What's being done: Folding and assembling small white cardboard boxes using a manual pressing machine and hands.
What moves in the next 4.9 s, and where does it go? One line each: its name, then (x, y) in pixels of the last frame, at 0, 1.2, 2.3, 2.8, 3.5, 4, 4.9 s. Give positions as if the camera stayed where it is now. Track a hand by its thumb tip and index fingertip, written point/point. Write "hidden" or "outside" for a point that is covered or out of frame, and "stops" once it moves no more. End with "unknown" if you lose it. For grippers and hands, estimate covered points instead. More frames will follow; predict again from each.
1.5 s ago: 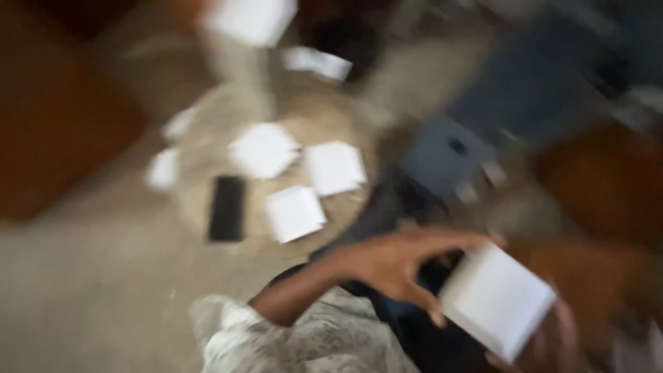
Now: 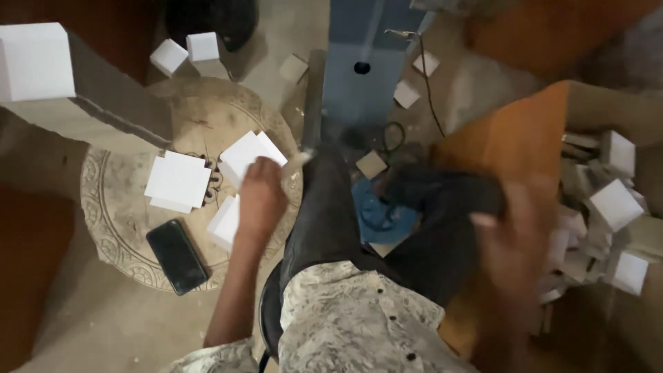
small white cardboard box: (294, 166) (491, 25) (447, 46) (455, 43) (446, 128) (433, 197) hidden
small white cardboard box: (249, 155) (249, 155) (249, 155) (249, 155) (249, 155) (249, 155) (248, 172)
left hand: (273, 185)/(279, 171) (418, 41)/(453, 12) (402, 24)/(400, 4) (404, 23)/outside (393, 203)/(382, 39) (373, 270)/(361, 137) (260, 194)/(262, 186)
right hand: (473, 216)/(512, 186) (548, 53)/outside (492, 45)/(520, 25) (496, 46)/(532, 16) (449, 184)/(461, 177) (453, 283)/(514, 176) (461, 229)/(468, 199)

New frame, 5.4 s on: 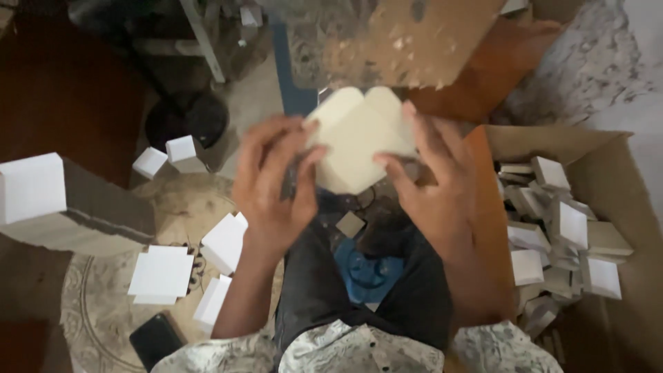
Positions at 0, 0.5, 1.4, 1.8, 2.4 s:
small white cardboard box: (357, 140) (351, 114) (353, 110) (357, 107) (352, 103)
left hand: (314, 151)/(310, 129) (313, 126)/(324, 109) (316, 106)/(320, 91) (308, 104)/(308, 84) (314, 112)/(302, 76)
right hand: (375, 159)/(403, 110) (387, 123)/(400, 100) (393, 113)/(418, 77) (394, 116)/(406, 92) (390, 111)/(400, 77)

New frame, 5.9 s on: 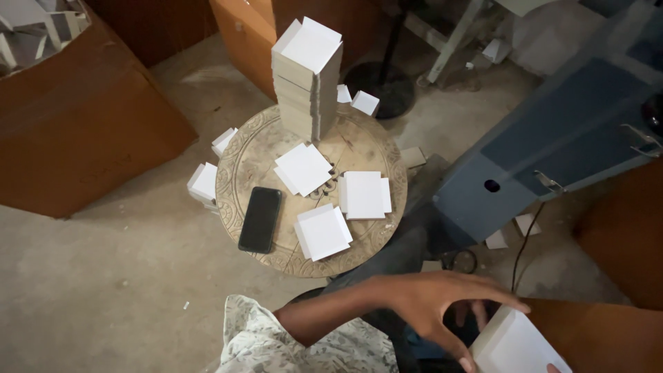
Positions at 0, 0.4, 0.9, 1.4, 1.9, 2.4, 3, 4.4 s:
small white cardboard box: (364, 195) (364, 195) (364, 187) (364, 193) (591, 281) outside outside outside
left hand: (466, 367)/(519, 309) (463, 366)/(507, 319) (376, 224)/(378, 214) (355, 208)/(358, 208) (562, 247)/(576, 240) (662, 182)/outside outside (602, 223)/outside

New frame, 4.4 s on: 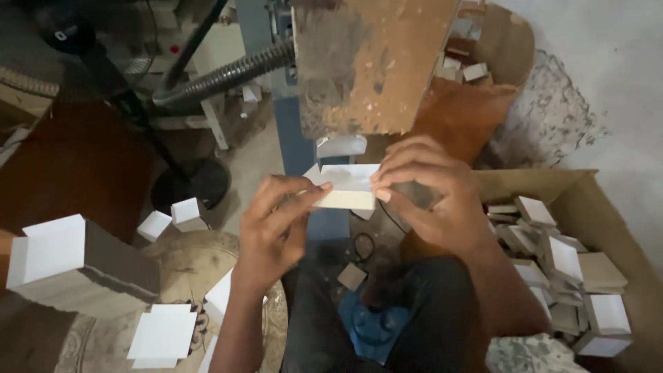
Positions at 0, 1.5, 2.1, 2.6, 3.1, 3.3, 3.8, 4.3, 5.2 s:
small white cardboard box: (345, 185) (324, 201) (322, 197) (323, 201) (322, 203) (333, 169) (332, 163) (349, 146) (340, 164)
left hand: (304, 209)/(326, 185) (288, 229)/(315, 202) (288, 227)/(314, 197) (295, 239)/(318, 204) (288, 220)/(302, 197) (305, 194)/(303, 174) (298, 156)/(298, 150) (323, 171)/(332, 150) (304, 163)/(306, 146)
right hand: (378, 194)/(378, 184) (376, 215)/(372, 206) (371, 208)/(363, 195) (377, 217)/(375, 206) (400, 206)/(388, 174) (373, 192)/(376, 146) (365, 159)/(373, 147) (374, 162)/(385, 127) (366, 161)/(377, 140)

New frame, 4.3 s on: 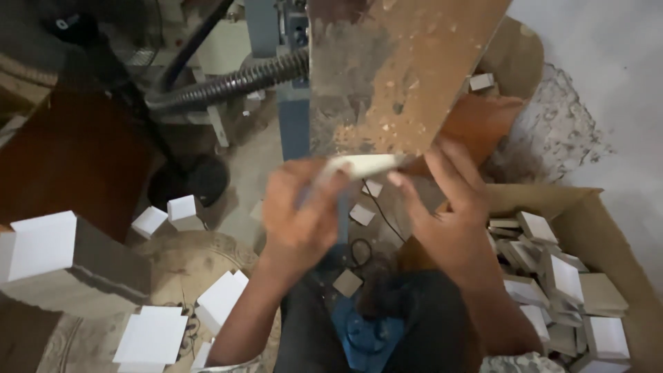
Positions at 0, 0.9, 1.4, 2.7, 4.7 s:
small white cardboard box: (360, 166) (348, 182) (360, 197) (404, 340) hidden
left hand: (331, 190)/(343, 170) (311, 180)/(315, 163) (325, 221)/(288, 168) outside/(352, 300) (245, 305)/(244, 300)
right hand: (387, 184)/(400, 148) (376, 179)/(389, 157) (387, 215)/(387, 188) (438, 332)/(434, 285) unknown

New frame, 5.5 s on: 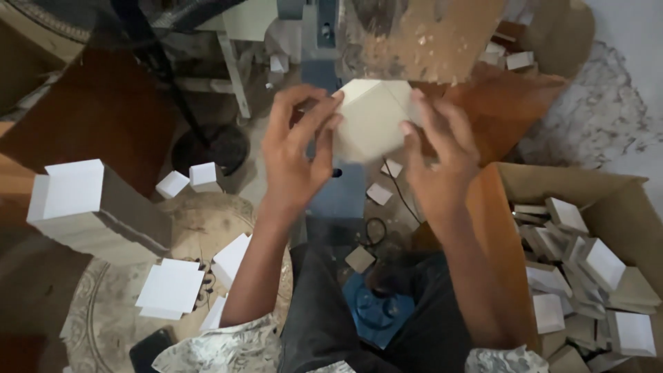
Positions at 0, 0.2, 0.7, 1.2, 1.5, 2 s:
small white cardboard box: (371, 119) (368, 117) (384, 102) (401, 129) (366, 122) (369, 122)
left hand: (334, 122)/(336, 99) (328, 113)/(341, 92) (347, 124)/(360, 97) (354, 132)/(383, 106) (332, 122)/(339, 105) (336, 130)/(343, 106)
right hand: (409, 126)/(420, 97) (406, 119)/(408, 94) (415, 123)/(433, 89) (405, 131)/(418, 92) (395, 129)/(402, 100) (393, 125)/(415, 88)

